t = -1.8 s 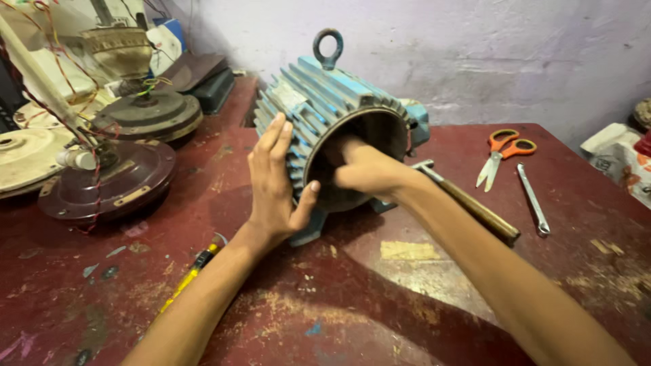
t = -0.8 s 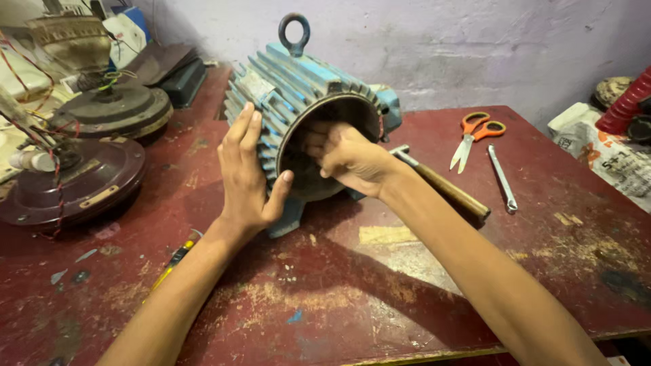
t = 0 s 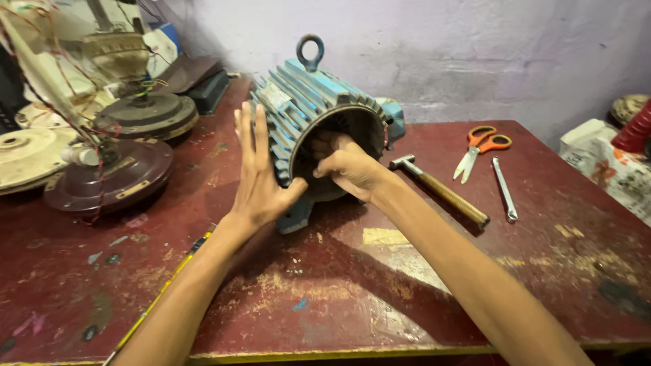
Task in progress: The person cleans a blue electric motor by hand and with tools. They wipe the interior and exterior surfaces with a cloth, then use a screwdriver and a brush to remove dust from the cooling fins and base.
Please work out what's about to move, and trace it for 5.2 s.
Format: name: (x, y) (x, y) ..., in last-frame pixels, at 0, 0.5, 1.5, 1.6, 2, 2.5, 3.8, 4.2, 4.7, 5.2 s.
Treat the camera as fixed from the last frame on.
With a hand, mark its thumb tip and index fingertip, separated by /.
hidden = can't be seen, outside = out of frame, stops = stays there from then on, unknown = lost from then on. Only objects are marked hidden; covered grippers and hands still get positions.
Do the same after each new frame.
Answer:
small green abrasive cloth piece: hidden hidden hidden hidden (325, 191) (321, 187) hidden hidden (307, 185) (318, 189)
left hand: (300, 178)/(250, 107) (299, 175)/(259, 104) (303, 171)/(259, 104) (298, 162)/(258, 103) (280, 150)/(259, 105) (240, 136)/(239, 110) (257, 156)/(247, 156) (251, 154)/(247, 155) (253, 161)/(250, 155) (249, 153)/(247, 157)
right hand: (318, 170)/(300, 141) (315, 168)/(297, 136) (330, 152)/(311, 137) (340, 158)/(332, 152) (343, 196)/(330, 194) (342, 201)/(316, 188) (341, 213)/(340, 190) (347, 209)/(341, 196) (341, 201)/(323, 193) (328, 206)/(313, 198)

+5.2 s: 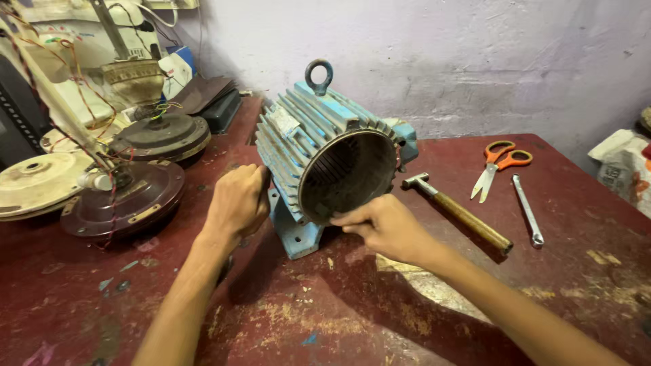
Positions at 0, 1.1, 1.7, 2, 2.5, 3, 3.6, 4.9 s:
left hand: (264, 179)/(261, 182) (272, 185)/(269, 179) (272, 183)/(269, 177) (271, 186)/(268, 177) (270, 187)/(266, 177) (270, 189)/(266, 178) (272, 188)/(266, 179) (313, 187)/(292, 134)
right hand: (345, 234)/(330, 226) (335, 225)/(321, 214) (329, 221)/(316, 209) (336, 219)/(320, 210) (331, 223)/(316, 211) (353, 226)/(329, 209) (335, 234)/(320, 219) (363, 252)/(355, 226)

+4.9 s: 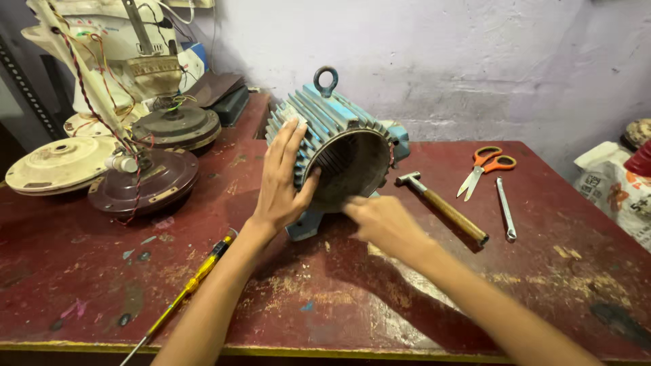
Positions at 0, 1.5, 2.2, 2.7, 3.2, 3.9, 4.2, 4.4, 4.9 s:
left hand: (317, 172)/(302, 125) (312, 180)/(300, 127) (304, 163)/(299, 129) stops
right hand: (356, 232)/(350, 210) (350, 203)/(352, 201) (333, 191)/(332, 186) (328, 189)/(321, 184) (347, 206)/(346, 200) (334, 205)/(323, 200) (351, 215)/(340, 206) (338, 212)/(328, 206) (366, 211)/(363, 203)

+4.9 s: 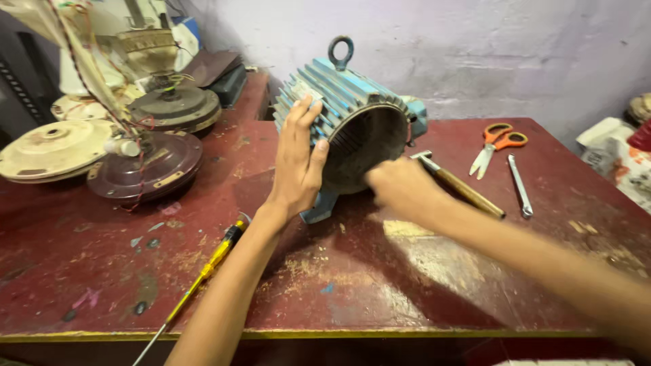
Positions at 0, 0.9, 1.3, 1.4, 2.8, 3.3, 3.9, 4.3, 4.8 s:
right hand: (380, 190)/(377, 183) (383, 178)/(388, 177) (367, 184)/(365, 179) (384, 181)/(387, 179) (361, 195)/(345, 184) (343, 188)/(328, 181) (339, 182)/(329, 180) (360, 193)/(346, 186) (378, 197)/(374, 190)

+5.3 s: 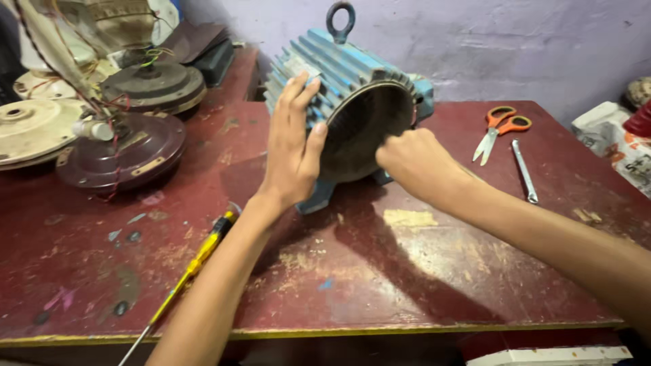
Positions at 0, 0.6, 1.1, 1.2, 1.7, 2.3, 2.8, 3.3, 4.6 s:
small green abrasive cloth piece: hidden hidden (347, 212) (348, 218) (392, 212) (383, 215) (397, 209) (390, 208) (392, 215)
left hand: (323, 123)/(316, 78) (322, 133)/(310, 87) (318, 129)/(306, 87) (318, 130)/(306, 87) (321, 145)/(318, 111) (384, 171)/(376, 183) (375, 161)/(368, 183) (368, 185)/(372, 176) (337, 167)/(280, 125)
right hand: (402, 167)/(404, 166) (389, 227)/(365, 214) (360, 216)/(356, 210) (354, 211)/(366, 215) (373, 178)/(395, 198) (379, 184)/(384, 205) (385, 169)/(392, 200) (380, 171)/(393, 205) (397, 214)/(393, 203)

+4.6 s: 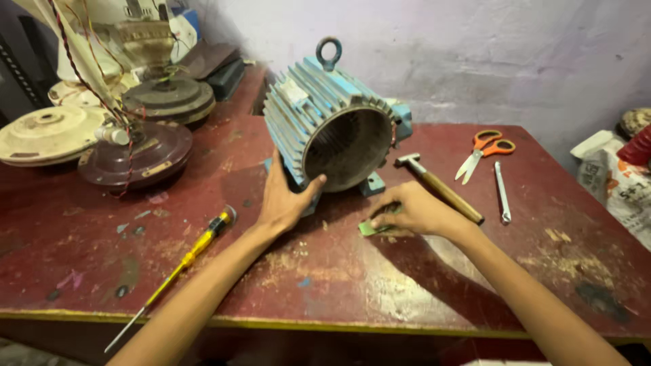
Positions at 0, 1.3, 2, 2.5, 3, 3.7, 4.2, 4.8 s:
small green abrasive cloth piece: (372, 226) (379, 163) (344, 180) (372, 178) (386, 168) (375, 177) (367, 184) (334, 193)
left hand: (322, 181)/(275, 143) (322, 183)/(260, 139) (320, 184)/(266, 136) stops
right hand: (376, 224)/(373, 215) (379, 195)/(372, 154) (353, 200)/(348, 190) (367, 192)/(361, 177) (377, 194)/(374, 175) (355, 199)/(350, 189) (361, 199)/(353, 185) (345, 195)/(335, 188)

